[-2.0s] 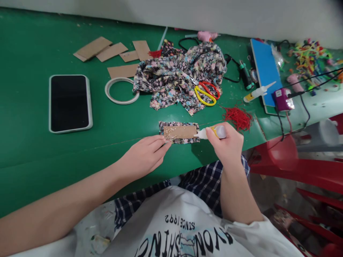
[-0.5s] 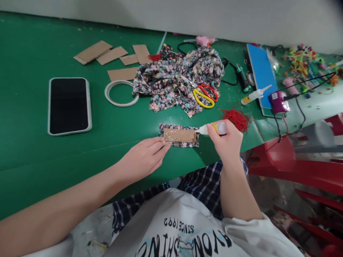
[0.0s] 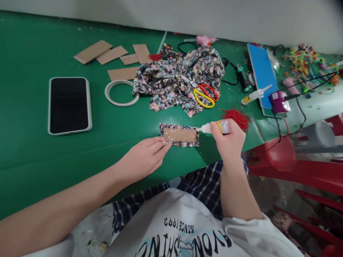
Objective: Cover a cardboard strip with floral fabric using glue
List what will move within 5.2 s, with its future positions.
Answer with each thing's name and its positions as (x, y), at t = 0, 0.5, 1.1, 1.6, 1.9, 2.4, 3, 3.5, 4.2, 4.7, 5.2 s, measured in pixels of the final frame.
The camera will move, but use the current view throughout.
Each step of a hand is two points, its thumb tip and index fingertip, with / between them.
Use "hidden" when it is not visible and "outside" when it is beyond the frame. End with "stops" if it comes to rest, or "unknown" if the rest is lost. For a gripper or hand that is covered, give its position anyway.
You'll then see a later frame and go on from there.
white glue bottle with yellow label: (215, 128) (188, 133) (186, 136) (179, 132) (179, 130) (180, 134) (187, 135) (186, 131) (199, 133) (180, 150) (191, 145)
right hand: (211, 123)/(215, 127) (186, 134)/(188, 128) (181, 141)/(184, 132) (175, 135)/(178, 128) (174, 134)/(178, 127) (175, 136)/(178, 130) (182, 137)/(184, 130) (182, 132)/(184, 126) (193, 132)/(195, 128) (184, 153)/(187, 142) (186, 151)/(190, 140)

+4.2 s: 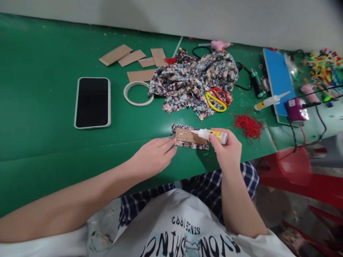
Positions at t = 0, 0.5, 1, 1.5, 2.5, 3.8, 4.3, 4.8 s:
white glue bottle with yellow label: (212, 136) (190, 151) (203, 147) (197, 147) (240, 152) (233, 114) (233, 113) (238, 112)
left hand: (172, 155)/(177, 149) (173, 156)/(177, 148) (174, 156)/(178, 149) (174, 155)/(178, 149) (175, 153)/(178, 149) (175, 124)/(176, 119) (176, 125)/(175, 124) (176, 129)/(180, 124)
right hand: (205, 135)/(207, 130) (195, 154)/(198, 144) (197, 153)/(201, 142) (197, 153)/(201, 141) (236, 162)/(244, 149) (224, 120)/(233, 111) (225, 122)/(235, 110) (231, 120)/(235, 111)

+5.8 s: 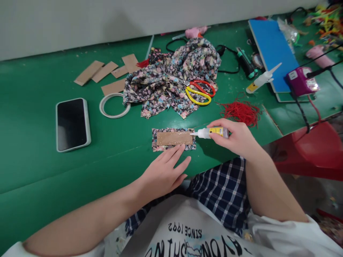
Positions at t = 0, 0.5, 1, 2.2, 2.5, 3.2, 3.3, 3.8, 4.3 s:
white glue bottle with yellow label: (211, 133) (209, 138) (213, 136) (218, 111) stops
small floral fabric piece: (167, 148) (167, 148) (167, 148) (167, 148) (167, 148) (174, 149) stops
left hand: (183, 174)/(190, 159) (183, 174)/(190, 159) (183, 174)/(190, 159) (180, 175)/(190, 165) (154, 135)/(159, 126) (158, 129)/(160, 128) stops
right hand: (210, 137)/(209, 132) (210, 136)/(207, 131) (212, 139)/(209, 133) (211, 123)/(221, 104) (210, 131)/(206, 130) (194, 132)/(193, 133) (194, 132)/(193, 133) (195, 130)/(191, 130) (194, 130)/(191, 131)

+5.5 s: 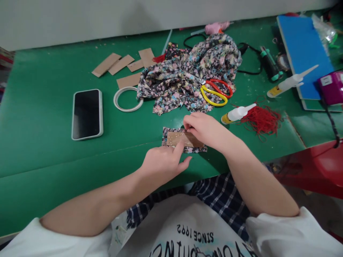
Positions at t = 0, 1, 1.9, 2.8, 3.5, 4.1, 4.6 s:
right hand: (192, 128)/(189, 131) (186, 128)/(186, 132) (183, 126)/(187, 133) (187, 126)/(186, 131) (187, 128)/(187, 133) (191, 131)/(190, 134) (191, 134)/(192, 137)

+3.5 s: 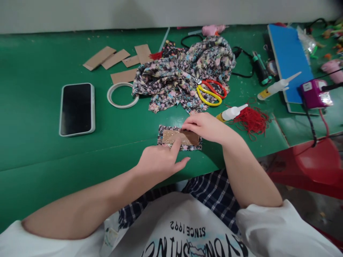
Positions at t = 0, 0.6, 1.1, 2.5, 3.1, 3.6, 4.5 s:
right hand: (184, 125)/(183, 131) (187, 129)/(186, 132) (187, 132)/(188, 135) (197, 135)/(187, 135) (203, 132)/(193, 133) (204, 132)/(195, 135) (207, 134)/(199, 136)

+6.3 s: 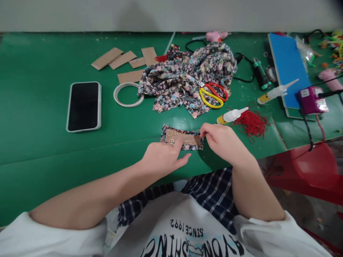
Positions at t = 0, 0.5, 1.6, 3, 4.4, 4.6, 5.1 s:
small floral fabric piece: (184, 147) (184, 147) (184, 147) (178, 146) (173, 146) stops
brown cardboard strip: (183, 138) (183, 138) (184, 138) (179, 138) (174, 137) stops
left hand: (188, 154)/(180, 140) (188, 154)/(180, 141) (188, 155)/(179, 140) (166, 121)/(167, 117) (166, 128)/(168, 125) (168, 126)/(172, 119) (167, 126)/(167, 126)
right hand: (210, 134)/(202, 137) (210, 134)/(202, 137) (208, 133)/(200, 136) (191, 136)/(185, 138) (183, 141)/(180, 142) stops

